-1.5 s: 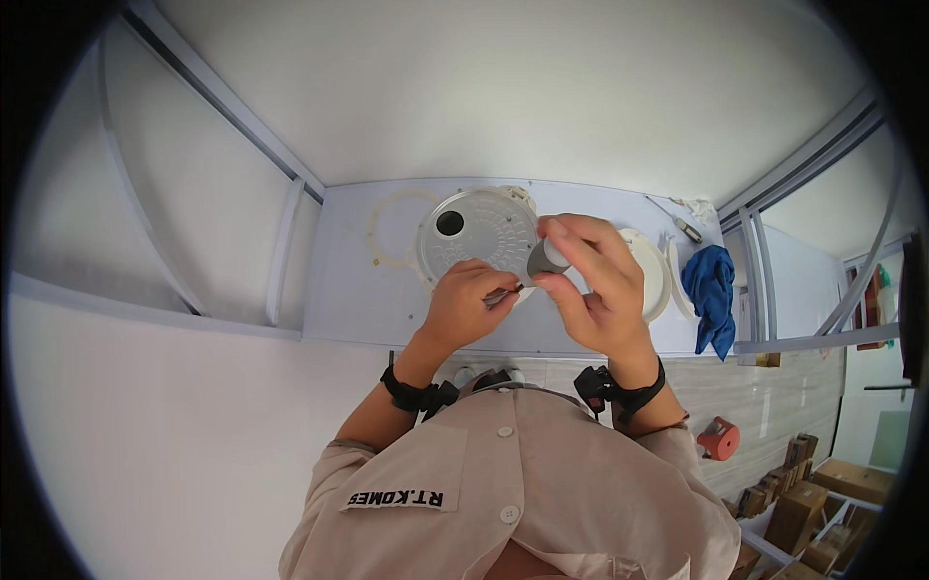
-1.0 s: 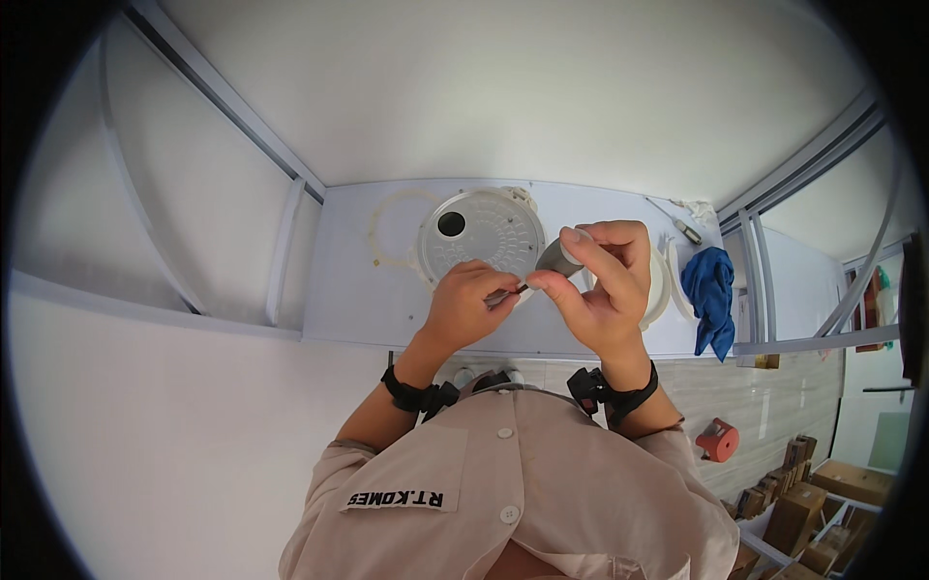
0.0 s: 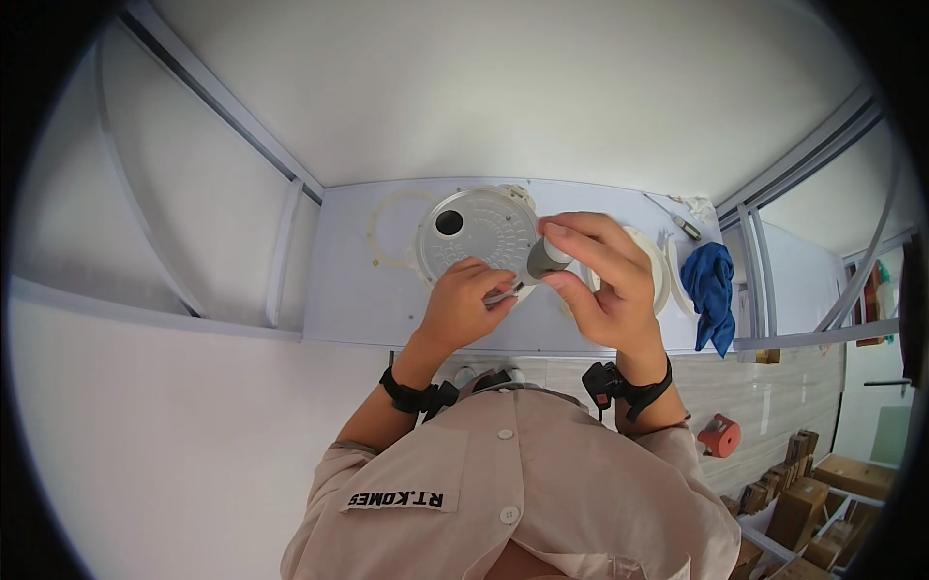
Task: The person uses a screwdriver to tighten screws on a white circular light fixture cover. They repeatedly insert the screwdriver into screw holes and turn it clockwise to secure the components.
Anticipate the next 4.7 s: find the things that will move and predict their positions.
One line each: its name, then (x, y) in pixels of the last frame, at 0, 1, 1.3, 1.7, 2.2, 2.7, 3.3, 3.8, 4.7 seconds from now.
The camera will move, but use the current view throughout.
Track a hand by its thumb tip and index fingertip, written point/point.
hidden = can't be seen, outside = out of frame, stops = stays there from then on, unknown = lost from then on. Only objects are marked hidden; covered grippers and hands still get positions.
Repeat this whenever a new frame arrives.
gray-handled screwdriver: (533, 271) (534, 273) (532, 277) (531, 275) (523, 279) (579, 273) (538, 276) (526, 298) (572, 277)
left hand: (509, 299)/(510, 280) (513, 296)/(508, 293) (514, 296)/(509, 294) (515, 296)/(509, 294) (510, 301)/(505, 298) (499, 311)/(499, 305) (454, 307)/(457, 305) (418, 271)/(428, 268) (481, 283)/(479, 281)
right hand: (534, 284)/(540, 228) (531, 278)/(545, 222) (538, 284)/(537, 230) (531, 280)/(536, 230) (520, 287)/(515, 235) (586, 272)/(629, 196) (528, 283)/(509, 254) (506, 303)/(496, 274) (555, 290)/(547, 240)

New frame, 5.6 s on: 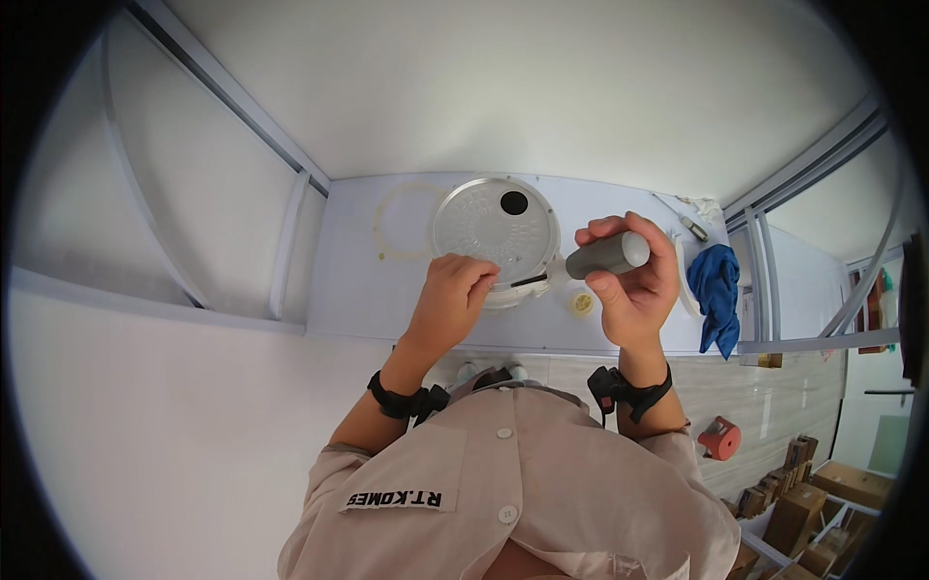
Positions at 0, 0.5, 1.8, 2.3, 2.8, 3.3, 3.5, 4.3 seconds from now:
gray-handled screwdriver: (572, 267) (574, 253) (571, 261) (532, 266) (533, 262) (530, 264) (526, 264) (508, 266)
left hand: (490, 279)/(493, 275) (489, 280)/(489, 271) (496, 300)/(497, 287) (489, 292)/(492, 275) stops
right hand: (582, 282)/(622, 212) (607, 261)/(649, 201) (617, 257)/(641, 180) (545, 275)/(558, 208) (540, 267)/(553, 204) (533, 270)/(545, 203) (528, 270)/(542, 201) (494, 278)/(497, 214)

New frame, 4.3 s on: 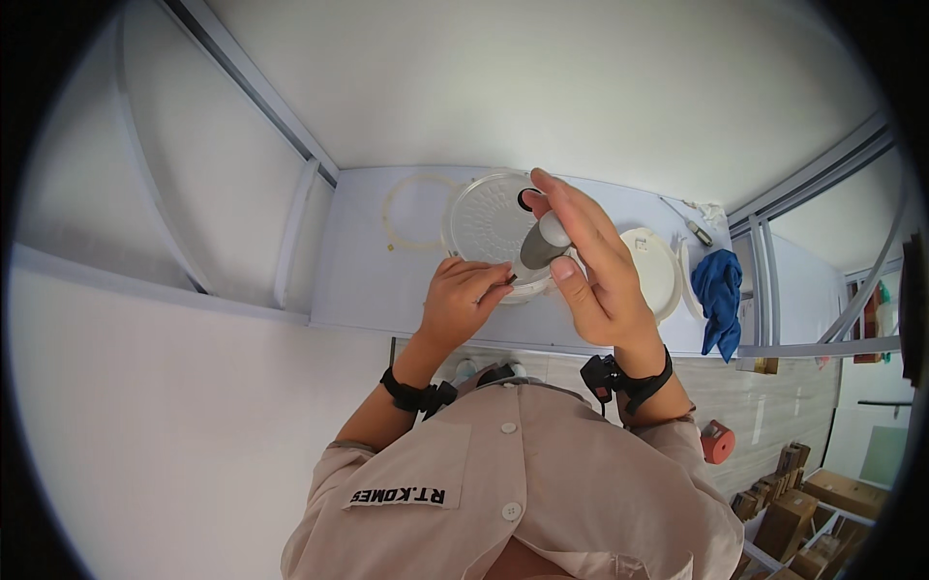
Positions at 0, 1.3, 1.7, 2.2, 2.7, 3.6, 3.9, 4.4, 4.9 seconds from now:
gray-handled screwdriver: (530, 261) (515, 270) (512, 275) (507, 276) (504, 266) (511, 267) (513, 272) (515, 277) (508, 279)
right hand: (525, 271)/(533, 206) (508, 284)/(524, 222) (526, 279)/(543, 221) (497, 283)/(518, 226) (483, 275)/(505, 221) (493, 278)/(503, 218) (511, 281)/(525, 229) (510, 279)/(536, 230) (501, 288)/(519, 235)

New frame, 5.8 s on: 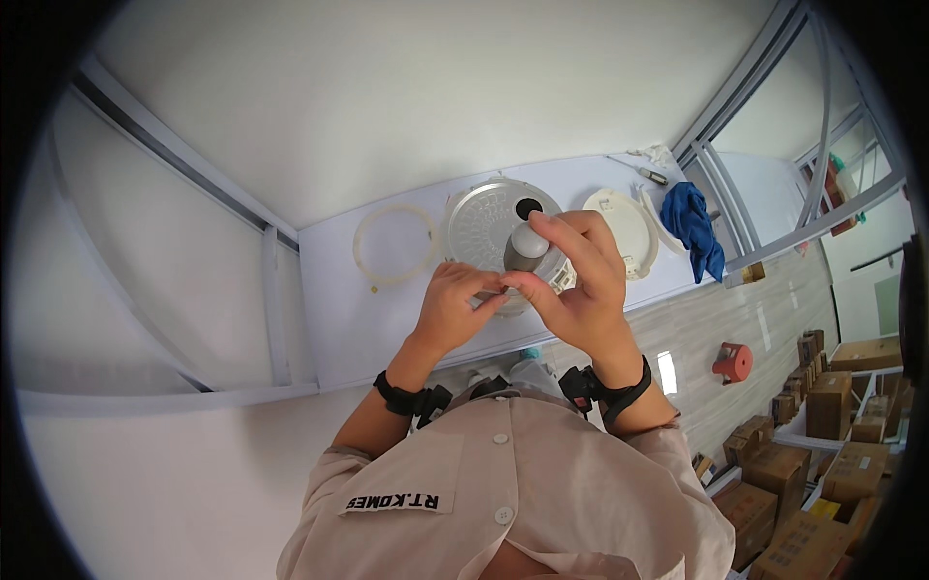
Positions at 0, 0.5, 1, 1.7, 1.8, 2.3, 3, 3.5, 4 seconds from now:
gray-handled screwdriver: (518, 260) (510, 264) (521, 261) (585, 245) (572, 251) (554, 277) stops
left hand: (501, 297)/(497, 286) (501, 297)/(497, 287) (501, 297)/(499, 285) (491, 299)/(495, 292) (485, 299)/(488, 292) (465, 291)/(467, 281) (505, 281)/(500, 271) (501, 272)/(494, 269) (498, 270)/(492, 266)
right hand: (513, 269)/(528, 212) (499, 282)/(514, 230) (508, 276)/(542, 215) (570, 255)/(580, 204) (559, 265)/(566, 213) (540, 289)/(535, 257) stops

